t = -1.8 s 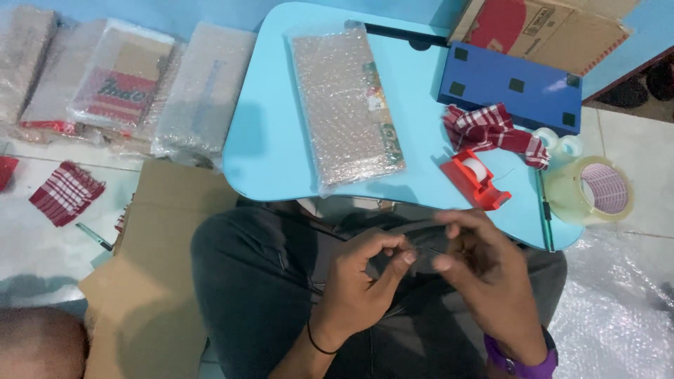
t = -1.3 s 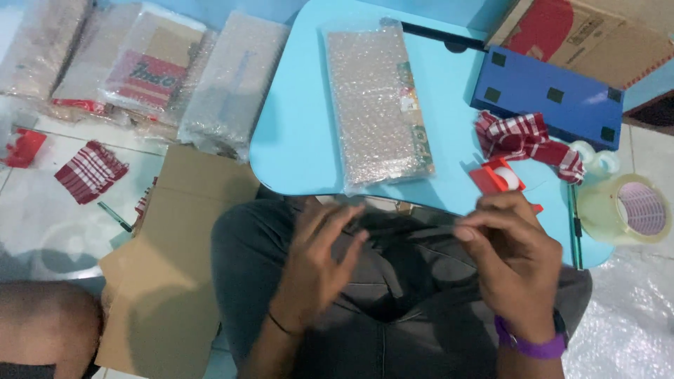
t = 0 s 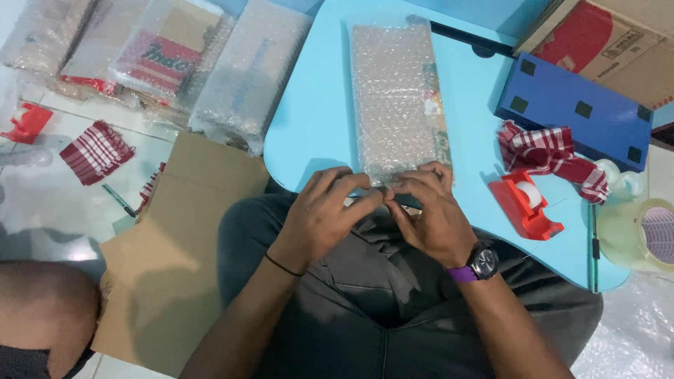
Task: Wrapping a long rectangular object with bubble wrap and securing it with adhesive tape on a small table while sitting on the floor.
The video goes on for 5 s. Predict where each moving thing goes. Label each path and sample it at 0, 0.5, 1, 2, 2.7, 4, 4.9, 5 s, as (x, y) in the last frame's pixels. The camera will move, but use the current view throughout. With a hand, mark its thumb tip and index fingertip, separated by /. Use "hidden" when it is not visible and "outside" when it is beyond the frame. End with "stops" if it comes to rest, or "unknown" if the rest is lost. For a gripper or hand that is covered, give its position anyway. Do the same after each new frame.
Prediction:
piece of clear tape: (382, 192) (387, 188) (383, 187) (378, 181) (375, 176) hidden hidden hidden
left hand: (371, 197)/(383, 194) (376, 198)/(387, 190) (375, 190)/(385, 181) (365, 174)/(370, 170) (368, 173)/(370, 169) (378, 188)/(364, 160) (470, 233)/(480, 213) (500, 250)/(518, 227)
right hand: (388, 199)/(396, 188) (390, 197)/(403, 183) (393, 188)/(402, 172) (384, 191)/(382, 187) (378, 183)/(381, 181) (442, 164)/(436, 153) (579, 271)/(604, 248) (575, 268)/(597, 239)

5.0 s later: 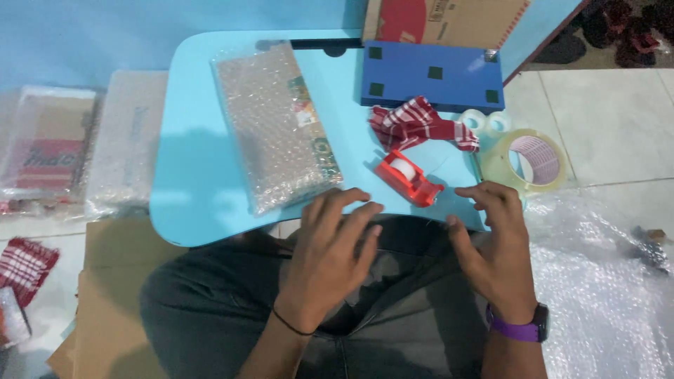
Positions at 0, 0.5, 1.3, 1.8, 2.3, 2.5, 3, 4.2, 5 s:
red tape dispenser: (408, 179) (411, 183) (413, 180) (415, 182) (412, 188) (408, 189) (410, 190) (397, 167) (397, 167)
piece of clear tape: hidden hidden hidden hidden hidden hidden hidden (505, 224) (430, 255)
left hand: (375, 230)/(379, 206) (410, 194)/(422, 168) (408, 191)/(419, 165) (407, 190)/(417, 166) (406, 193)/(415, 166) (403, 194)/(413, 168) (402, 194)/(414, 169) (462, 225)/(500, 185) (421, 269)/(415, 256)
right hand: (450, 223)/(457, 193) (430, 178)/(428, 193) (449, 192)/(445, 210) (444, 195)/(440, 203) (442, 195)/(438, 204) (442, 196)/(436, 203) (442, 195)/(436, 201) (514, 228)/(503, 233) (438, 258)/(438, 248)

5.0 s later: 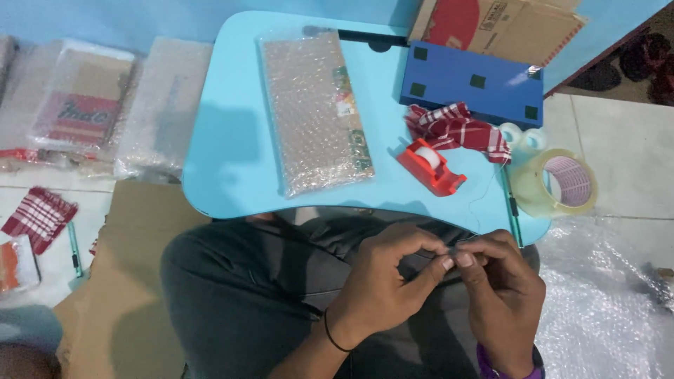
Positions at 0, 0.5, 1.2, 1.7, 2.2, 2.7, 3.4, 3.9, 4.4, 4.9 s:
bubble-wrapped cardboard package: (317, 112) (317, 112) (317, 112) (317, 112) (312, 105) (301, 110) (297, 118) (298, 138) stops
piece of clear tape: (453, 254) (411, 251) (429, 267) (451, 232) (421, 223) (401, 217) (378, 190) (393, 202) (360, 186) (358, 182)
left hand: (445, 266)/(440, 253) (410, 266)/(405, 254) (420, 280)/(419, 269) (357, 199)/(369, 179) (361, 179)/(366, 171) (354, 175)/(359, 162) (339, 189)/(343, 167) (347, 199)/(346, 175) (346, 200)/(348, 178) (352, 203)/(349, 144)
right hand: (457, 258)/(459, 249) (415, 259)/(412, 243) (440, 264)/(434, 259) (449, 254)/(458, 224) (420, 240)/(425, 208) (404, 225)/(405, 206) (388, 201)/(380, 180) (405, 218)/(406, 203) (370, 209)/(374, 187) (361, 202)/(371, 173)

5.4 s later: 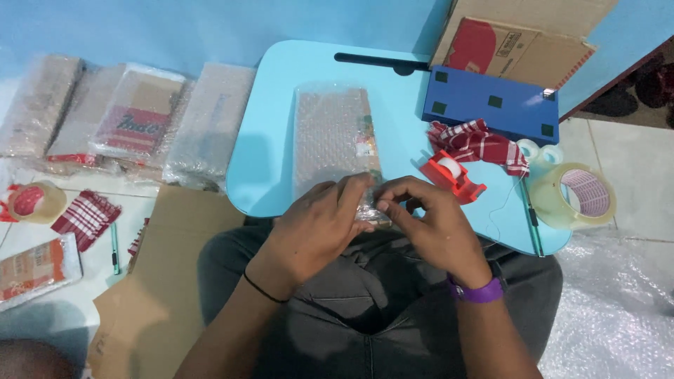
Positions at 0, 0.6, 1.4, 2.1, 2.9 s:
bubble-wrapped cardboard package: (336, 151) (332, 137) (326, 137) (328, 138) (336, 146)
piece of clear tape: (373, 203) (364, 202) (358, 192) hidden hidden
left hand: (368, 224)/(367, 179) (357, 208)/(357, 201) (341, 190)/(354, 174) (287, 197)/(297, 167) (288, 241)/(285, 208)
right hand: (385, 209)/(380, 205) (371, 199)/(366, 198) (368, 198)/(372, 193) (344, 237)/(345, 194) (393, 230)/(412, 193)

